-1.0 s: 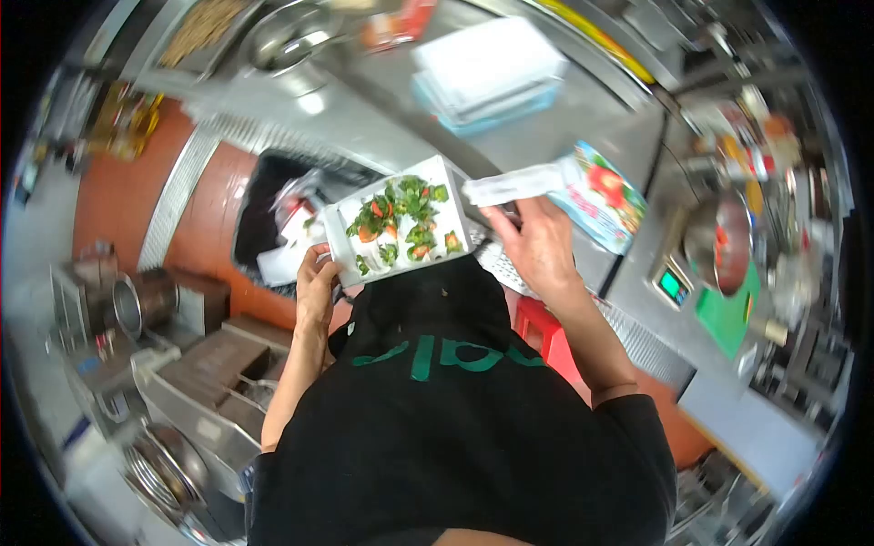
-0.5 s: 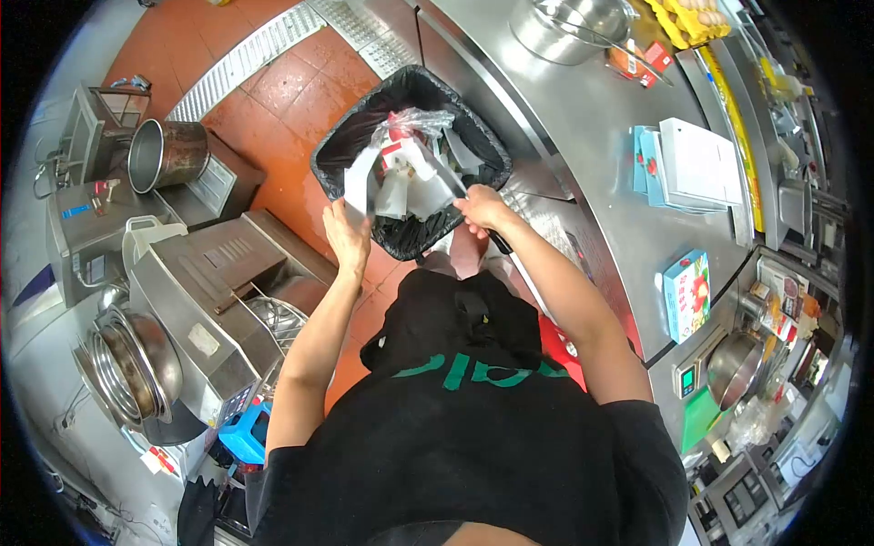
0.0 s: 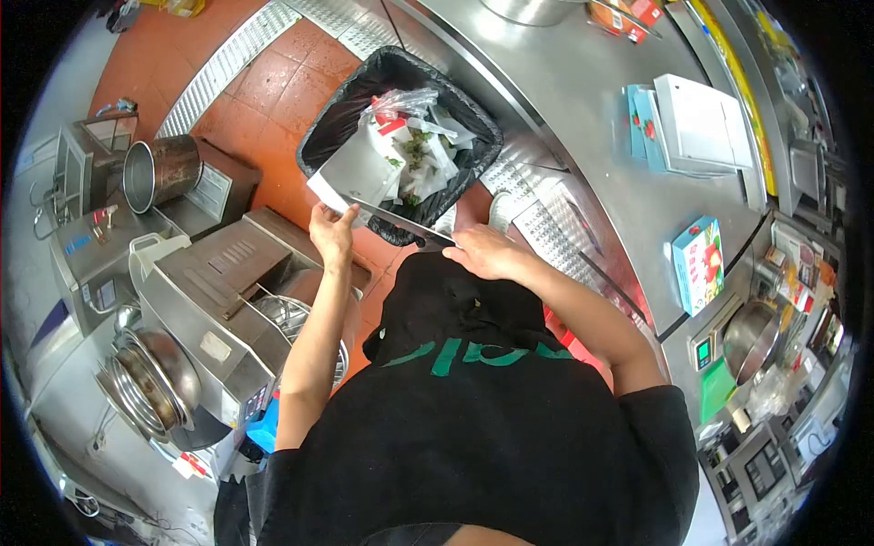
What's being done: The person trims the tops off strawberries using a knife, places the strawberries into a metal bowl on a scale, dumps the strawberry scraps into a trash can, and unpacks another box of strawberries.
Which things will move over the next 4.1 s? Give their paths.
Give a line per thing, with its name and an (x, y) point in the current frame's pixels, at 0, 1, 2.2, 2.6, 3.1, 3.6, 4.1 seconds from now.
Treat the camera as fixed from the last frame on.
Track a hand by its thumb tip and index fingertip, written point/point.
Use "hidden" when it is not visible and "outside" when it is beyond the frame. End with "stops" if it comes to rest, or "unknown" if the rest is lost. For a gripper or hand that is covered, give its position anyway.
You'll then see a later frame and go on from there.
white cardboard tray: (358, 184) (344, 150) (736, 131) stops
black-handled kitchen knife: (417, 229) (517, 186) (773, 356) (778, 338) (796, 342) stops
blue strawberry-printed box lid: (699, 265) (699, 265) (699, 265) (693, 260) (718, 311) (792, 284) (773, 238)
white paper liner: hidden hidden hidden hidden (734, 287) (734, 287) (725, 271)
left hand: (355, 204)/(335, 201) (347, 207)/(328, 194) (738, 270)/(745, 249) (707, 228)/(705, 210) (730, 314)/(742, 304) (785, 281)/(798, 284) (758, 241)/(773, 246)
right hand: (449, 252)/(463, 249) (510, 217)/(520, 210) (707, 344)/(710, 346) (720, 318)/(730, 321) (745, 320)/(739, 309) (753, 300)/(749, 292) (714, 279)/(718, 277)

